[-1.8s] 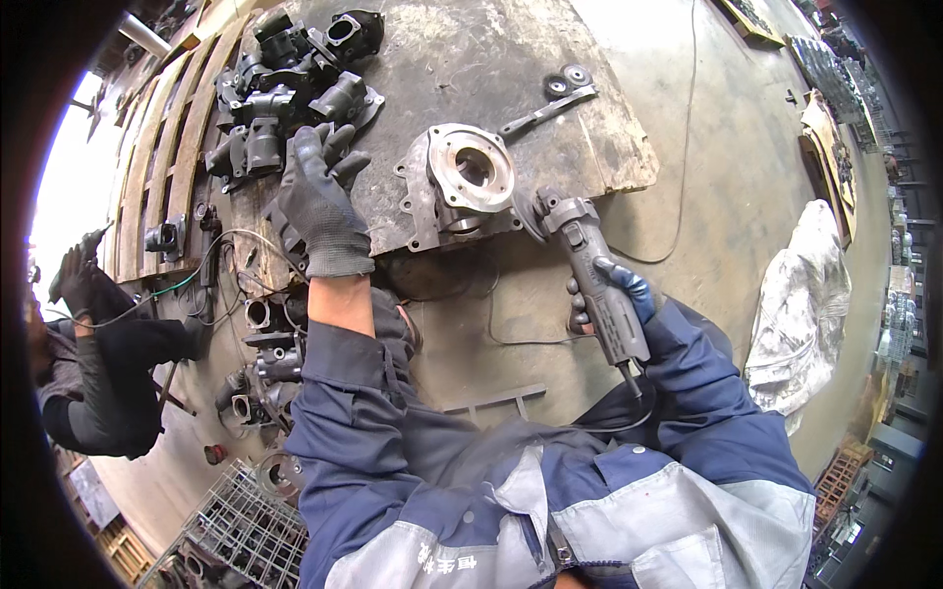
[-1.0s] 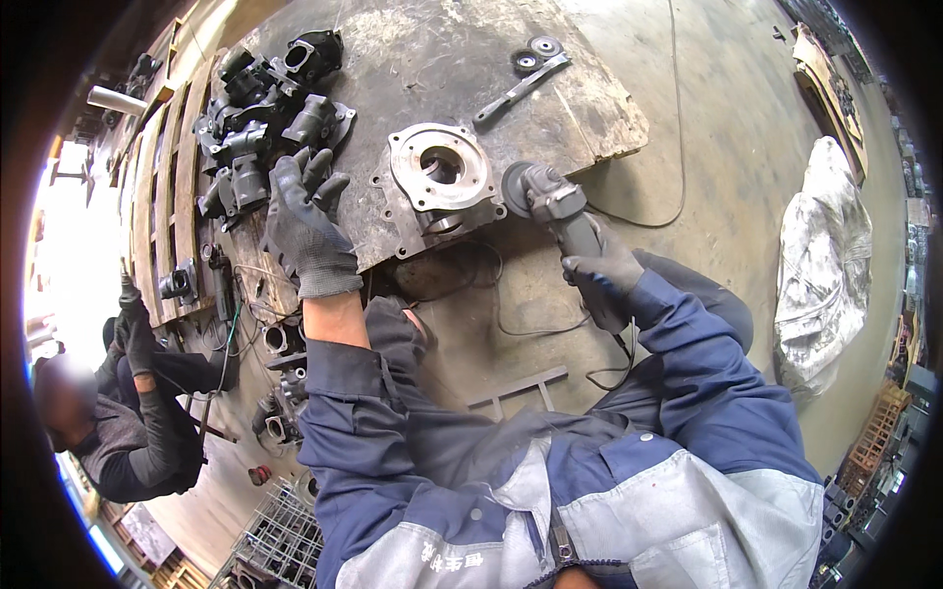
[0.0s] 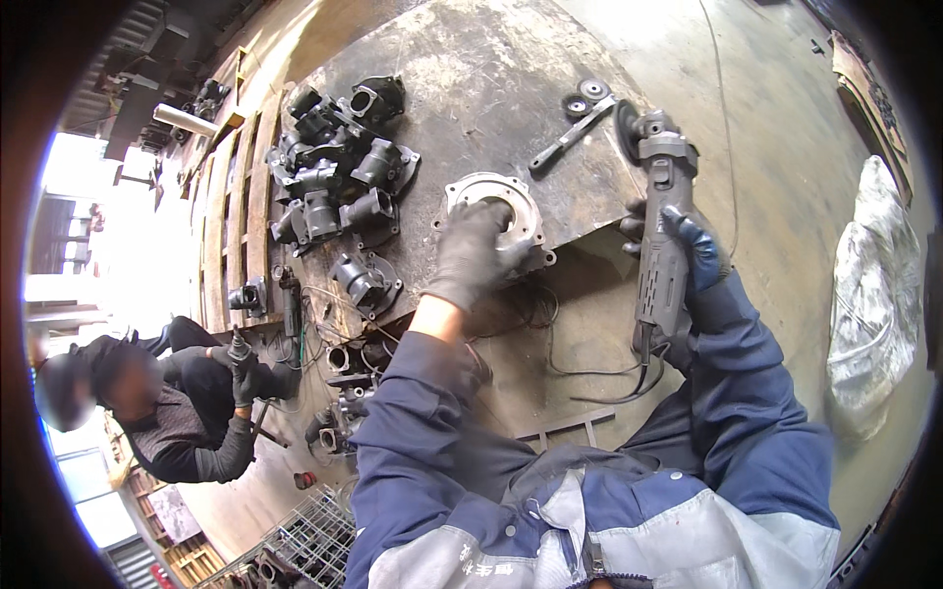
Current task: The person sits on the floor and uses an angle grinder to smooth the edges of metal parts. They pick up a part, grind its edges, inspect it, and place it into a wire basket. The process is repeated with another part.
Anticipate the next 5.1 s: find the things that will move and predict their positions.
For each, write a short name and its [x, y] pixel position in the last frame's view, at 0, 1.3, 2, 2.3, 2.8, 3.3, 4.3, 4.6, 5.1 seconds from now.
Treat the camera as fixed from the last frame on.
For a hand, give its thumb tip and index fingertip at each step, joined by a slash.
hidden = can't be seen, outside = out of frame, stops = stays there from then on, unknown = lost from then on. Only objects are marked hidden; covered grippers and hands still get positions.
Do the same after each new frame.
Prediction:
angle grinder: [665, 224] [642, 263] [592, 285] [596, 304] [603, 277] [612, 330] [603, 309] [617, 329] [653, 274]
flanged cast metal housing: [491, 221] [501, 245] [486, 248] [491, 247] [494, 244] [497, 245] stops
left hand: [518, 241]/[500, 213] [479, 227]/[481, 217] [449, 202]/[488, 227] [450, 202]/[487, 229] [451, 203]/[485, 222] [455, 200]/[482, 214] [453, 205]/[481, 219] [474, 220]/[489, 226] [491, 255]/[487, 241]
right hand: [675, 212]/[646, 197] [627, 256]/[621, 238] [567, 293]/[563, 261] [587, 332]/[577, 293] [579, 267]/[572, 256] [615, 320]/[591, 315] [606, 300]/[586, 291] [625, 322]/[600, 312] [658, 254]/[638, 240]

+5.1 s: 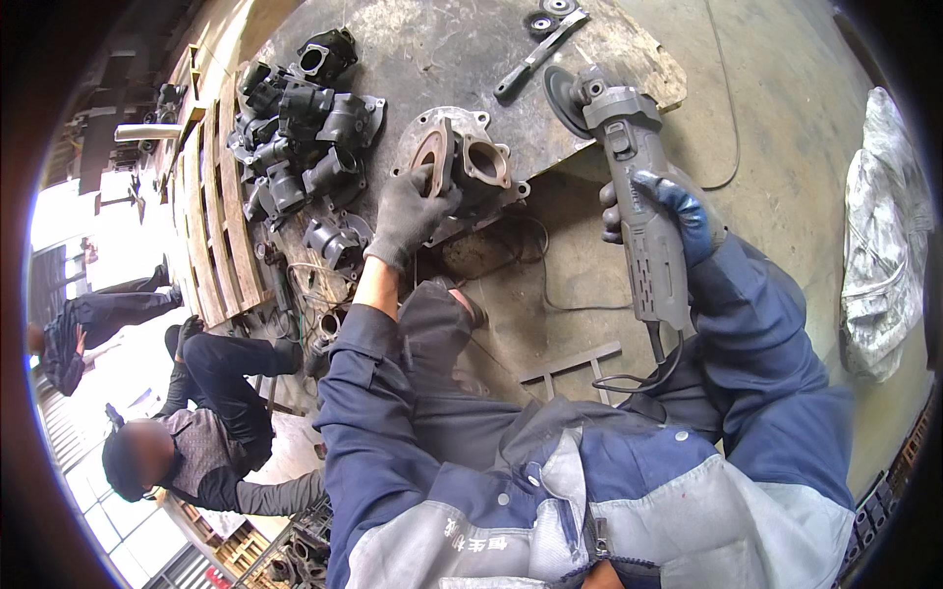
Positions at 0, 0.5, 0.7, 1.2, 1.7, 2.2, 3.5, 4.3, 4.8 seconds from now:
angle grinder: [641, 199] [624, 209] [588, 229] [576, 225] [549, 230] [556, 228] [542, 237] [604, 195] [615, 179]
flanged cast metal housing: [464, 174] [459, 183] [456, 185] [456, 188] [447, 192] [445, 191] [445, 189] [456, 185] [443, 191]
left hand: [455, 195]/[450, 180] [424, 144]/[435, 181] [401, 143]/[437, 162] [407, 157]/[443, 162] [399, 158]/[446, 161] [395, 157]/[442, 163] [386, 156]/[443, 168] [471, 244]/[454, 191] [402, 161]/[418, 170]
right hand: [644, 174]/[619, 159] [604, 193]/[598, 174] [558, 238]/[560, 210] [543, 234]/[545, 206] [511, 237]/[521, 216] [537, 256]/[534, 212] [538, 272]/[533, 204] [577, 202]/[575, 170] [584, 181]/[585, 163]

